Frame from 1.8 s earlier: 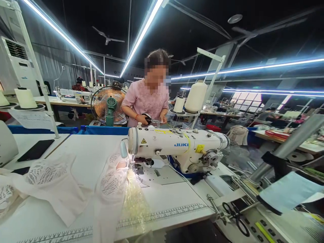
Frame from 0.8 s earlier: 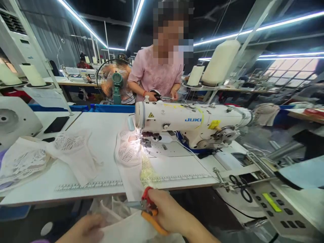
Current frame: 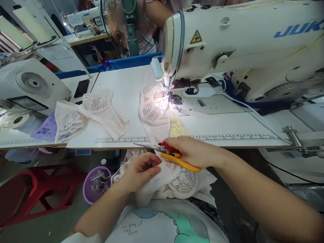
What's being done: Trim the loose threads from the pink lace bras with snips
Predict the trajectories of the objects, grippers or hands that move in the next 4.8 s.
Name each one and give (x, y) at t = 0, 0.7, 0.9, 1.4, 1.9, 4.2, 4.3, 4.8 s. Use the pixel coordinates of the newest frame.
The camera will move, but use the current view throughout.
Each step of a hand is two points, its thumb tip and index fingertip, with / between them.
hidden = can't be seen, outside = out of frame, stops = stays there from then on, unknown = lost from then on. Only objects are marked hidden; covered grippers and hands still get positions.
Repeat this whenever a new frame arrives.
orange and red handled scissors: (168, 152) (164, 153) (164, 152) (162, 152) (180, 180) (203, 185) (197, 186) (205, 178)
pale pink lace bra: (165, 179) (167, 177) (167, 176) (167, 177) (157, 179) (181, 190) (176, 193) (168, 185)
left hand: (164, 168)/(160, 164) (165, 164)/(160, 162) (166, 163)/(163, 159) (160, 161)/(162, 163) (156, 160)/(157, 166) (172, 185)/(174, 190) (173, 185)/(177, 187) (155, 168)/(158, 169)
right hand: (168, 159)/(175, 156) (163, 158)/(171, 154) (163, 159)/(171, 154) (165, 157)/(168, 154) (183, 197)/(188, 195) (189, 188)/(197, 188) (188, 190)/(197, 191) (190, 181)/(192, 176)

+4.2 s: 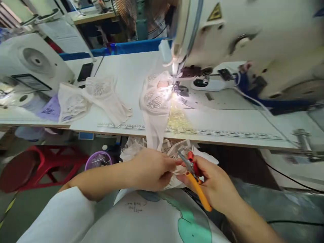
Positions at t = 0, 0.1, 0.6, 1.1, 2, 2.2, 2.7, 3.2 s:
orange and red handled scissors: (193, 174) (188, 175) (197, 168) (201, 174) (209, 149) (204, 164) (200, 167) (204, 161)
pale pink lace bra: (172, 177) (167, 179) (161, 171) (167, 177) (173, 181) (171, 176) (167, 173) (165, 171)
left hand: (164, 171)/(166, 176) (165, 171)/(168, 173) (150, 155)/(152, 156) (164, 156)/(164, 143) (188, 164)/(181, 166) (183, 158)/(177, 159) (181, 155)/(175, 155) (180, 154)/(173, 155)
right hand: (180, 176)/(187, 176) (179, 177)/(187, 179) (182, 170)/(184, 166) (187, 181)/(192, 177) (192, 158)/(192, 152) (207, 182)/(200, 171) (202, 181)/(206, 178) (196, 165)/(208, 173)

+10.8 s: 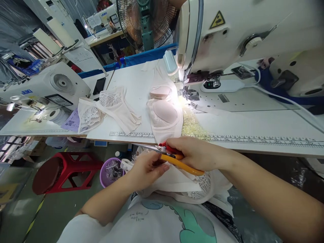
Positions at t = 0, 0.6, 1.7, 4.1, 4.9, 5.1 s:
orange and red handled scissors: (168, 155) (192, 195) (190, 190) (197, 180) (219, 177) (224, 176)
pale pink lace bra: (175, 182) (164, 184) (164, 181) (170, 187) (159, 189) (178, 191)
left hand: (170, 166)/(168, 164) (162, 164)/(156, 166) (165, 164)/(156, 166) (163, 176)/(164, 179) (160, 160)/(157, 146) (169, 165)/(169, 149)
right hand: (173, 161)/(178, 157) (189, 212)/(197, 211) (180, 199)/(189, 199) (182, 181)/(190, 183) unknown

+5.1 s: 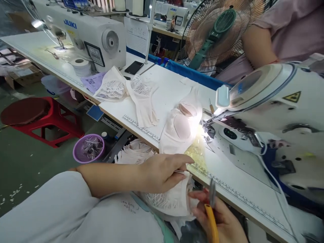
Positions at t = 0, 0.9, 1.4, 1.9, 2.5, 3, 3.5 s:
orange and red handled scissors: (210, 208) (230, 196) (207, 205) (211, 216) (213, 216) (209, 207) (204, 207)
pale pink lace bra: (170, 199) (171, 203) (169, 199) (168, 194) (167, 195) (167, 194) (167, 192)
left hand: (183, 176)/(195, 164) (198, 188)/(192, 186) (189, 181)/(185, 184) (187, 177)/(181, 181) (186, 185)/(182, 189) (185, 180)/(178, 183) (185, 180)/(178, 181)
right hand: (192, 205)/(193, 198) (200, 185)/(206, 187) (217, 230)/(203, 217) (232, 242)/(205, 226) (240, 242)/(215, 242) (210, 229)/(207, 217) (197, 229)/(211, 222)

